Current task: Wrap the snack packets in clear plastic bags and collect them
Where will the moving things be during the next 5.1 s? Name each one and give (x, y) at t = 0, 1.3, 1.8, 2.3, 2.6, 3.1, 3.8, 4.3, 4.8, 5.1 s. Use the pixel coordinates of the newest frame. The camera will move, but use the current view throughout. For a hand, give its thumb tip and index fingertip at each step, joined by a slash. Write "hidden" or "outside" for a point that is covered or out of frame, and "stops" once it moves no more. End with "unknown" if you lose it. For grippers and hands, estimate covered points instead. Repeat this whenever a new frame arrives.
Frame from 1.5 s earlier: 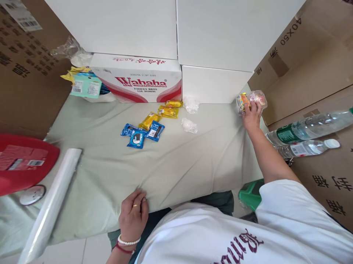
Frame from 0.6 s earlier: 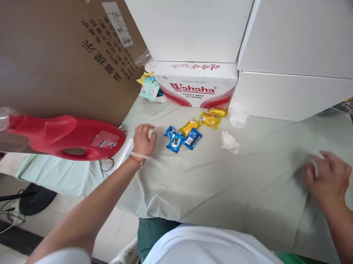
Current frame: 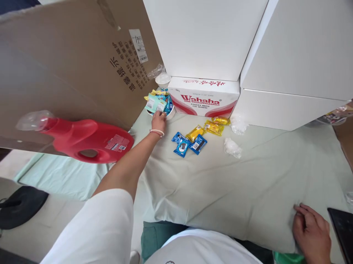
white plastic bowl: (165, 112) (189, 132) (182, 128) (230, 197) (317, 157) (287, 151) stops
pile of assorted snack packets: (158, 101) (203, 121) (194, 131) (194, 131) (194, 131) (194, 131) (200, 132) (199, 135) stops
blue cookie packet: hidden (201, 177) (201, 177) (201, 172) (201, 169) (199, 146) (204, 152) stops
white paper cup: (163, 80) (163, 80) (163, 80) (163, 80) (163, 80) (163, 80) (163, 80) (162, 79) (161, 83) (161, 114)
crumpled clear plastic bag: (233, 148) (233, 148) (233, 148) (233, 148) (233, 148) (237, 145) (236, 141) (235, 144) (234, 144) (238, 144)
crumpled clear plastic bag: (156, 71) (156, 71) (156, 71) (156, 71) (156, 71) (156, 71) (156, 71) (155, 71) (160, 73) (157, 93)
left hand: (171, 116)/(167, 110) (168, 114)/(178, 122) (160, 119)/(179, 121) unknown
right hand: (297, 216)/(294, 209) (296, 213)/(292, 207) (287, 208)/(283, 202) (272, 234)/(259, 199) (302, 178)/(305, 175) (234, 146)/(243, 136) (231, 142)/(240, 132) (230, 144)/(234, 138) (230, 143)/(234, 137) (234, 144)/(241, 135)

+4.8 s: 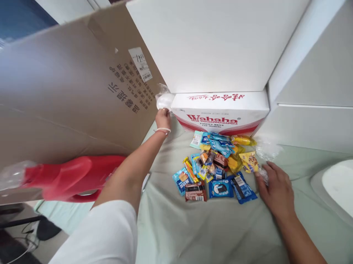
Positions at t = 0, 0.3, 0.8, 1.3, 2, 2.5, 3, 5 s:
white paper cup: (165, 103) (159, 152) outside outside outside outside outside hidden
crumpled clear plastic bag: (263, 174) (271, 180) (276, 182) stops
crumpled clear plastic bag: (163, 92) (151, 129) (193, 200) outside (279, 153) (277, 157) stops
crumpled clear plastic bag: hidden hidden hidden outside (247, 263) outside (305, 170) (288, 162)
left hand: (167, 115)/(170, 116) (161, 169)/(167, 166) outside outside/(206, 254) outside outside outside (195, 262)/(199, 253)
right hand: (258, 175)/(261, 164) (267, 185)/(278, 170) outside/(218, 233) outside (280, 178)/(297, 158) outside (335, 159)/(322, 149) outside

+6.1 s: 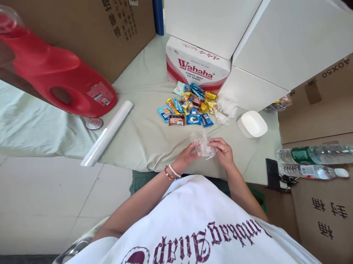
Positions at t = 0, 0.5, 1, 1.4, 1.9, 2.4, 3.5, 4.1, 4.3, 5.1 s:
clear plastic wrapping bag: (204, 147) (201, 148) (197, 151) (199, 150) (200, 154) (193, 151) (199, 152) (244, 155) (244, 157) (211, 149)
left hand: (200, 150)/(201, 145) (195, 148)/(193, 148) (179, 139)/(178, 143) (185, 137)/(182, 141) (179, 140)/(176, 146) (176, 139)/(176, 142) (180, 151)/(175, 147) (199, 146)/(199, 150) (196, 147)/(197, 151) (206, 157)/(200, 136)
right hand: (213, 146)/(208, 146) (212, 146)/(209, 148) (217, 148)/(216, 150) (220, 144)/(217, 142) (224, 147)/(224, 141) (213, 159)/(209, 154) (209, 170)/(204, 170) (221, 161)/(223, 153) (225, 160)/(230, 154) (199, 162)/(195, 163)

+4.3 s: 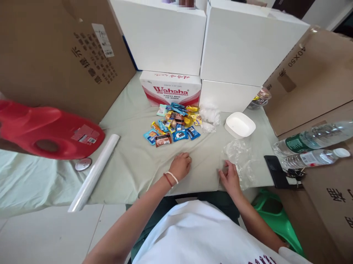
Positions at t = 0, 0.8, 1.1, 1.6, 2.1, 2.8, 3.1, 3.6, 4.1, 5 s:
clear plastic wrapping bag: (239, 160) (203, 161) (192, 158) (182, 156) (182, 161) (181, 163) (177, 163) (173, 167) (180, 166) (183, 167)
left hand: (187, 163)/(190, 166) (199, 170)/(187, 150) (175, 154)/(177, 158) (169, 150)/(172, 157) (168, 148)/(167, 152) (161, 157)/(151, 148) (176, 166)/(176, 158) (150, 179)/(146, 164) (163, 169)/(162, 169) (173, 171)/(172, 159)
right hand: (220, 168)/(225, 160) (194, 178)/(191, 180) (194, 177)/(189, 175) (184, 163)/(183, 155) (200, 197)/(193, 198) (186, 188)/(177, 179) (180, 180)/(176, 176) (192, 168)/(191, 157) (197, 166)/(197, 154) (199, 178)/(194, 173)

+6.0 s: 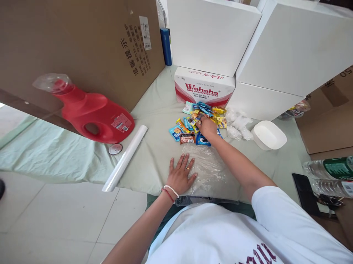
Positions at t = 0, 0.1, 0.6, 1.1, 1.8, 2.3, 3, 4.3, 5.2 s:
clear plastic wrapping bag: (210, 170) (210, 170) (210, 170) (210, 170) (210, 170) (210, 170) (210, 170) (205, 164) (205, 172)
orange snack packet: (199, 119) (201, 119) (218, 155) (209, 169) (234, 156) (203, 170) (206, 172) (206, 171) (201, 171)
left hand: (196, 173)/(195, 159) (196, 173)/(195, 159) (196, 173)/(194, 158) (194, 171)/(192, 156) (195, 171)/(192, 156) (191, 169)/(191, 156) (178, 178)/(187, 167) (199, 177)/(205, 167) (186, 160)/(182, 161)
right hand: (198, 123)/(201, 121) (202, 121)/(203, 121) (223, 152)/(224, 156) (210, 176)/(208, 164) (237, 163)/(236, 155) (209, 176)/(205, 165) (220, 191)/(215, 175) (206, 153)/(206, 144) (206, 178)/(195, 175)

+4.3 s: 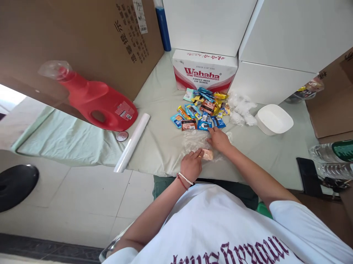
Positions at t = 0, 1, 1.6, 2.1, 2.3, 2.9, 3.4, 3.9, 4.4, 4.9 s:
crumpled clear plastic bag: (237, 118) (237, 118) (237, 118) (237, 118) (237, 118) (237, 118) (237, 118) (237, 118) (235, 118) (209, 151)
clear plastic wrapping bag: (205, 147) (205, 155) (211, 153) (202, 149) (198, 148) (206, 148) (268, 121) (265, 114) stops
orange snack packet: (207, 154) (202, 155) (206, 152) (202, 149) (197, 148) (206, 148) (267, 121) (265, 114) stops
left hand: (200, 160)/(206, 151) (187, 145)/(183, 146) (206, 163)/(209, 155) (204, 163)/(208, 158) (199, 167)/(205, 160) (196, 157)/(194, 149) (199, 155)/(199, 153) (187, 161)/(190, 158) (184, 162)/(187, 160) (208, 152)/(203, 146)
right hand: (207, 138)/(208, 130) (207, 162)/(197, 159) (220, 154)/(216, 149) (207, 149)/(205, 150) (198, 149)/(197, 148) (211, 144)/(208, 141) (271, 119)/(265, 117) (263, 107)/(261, 108) (235, 119)/(234, 119) (214, 148)/(212, 147)

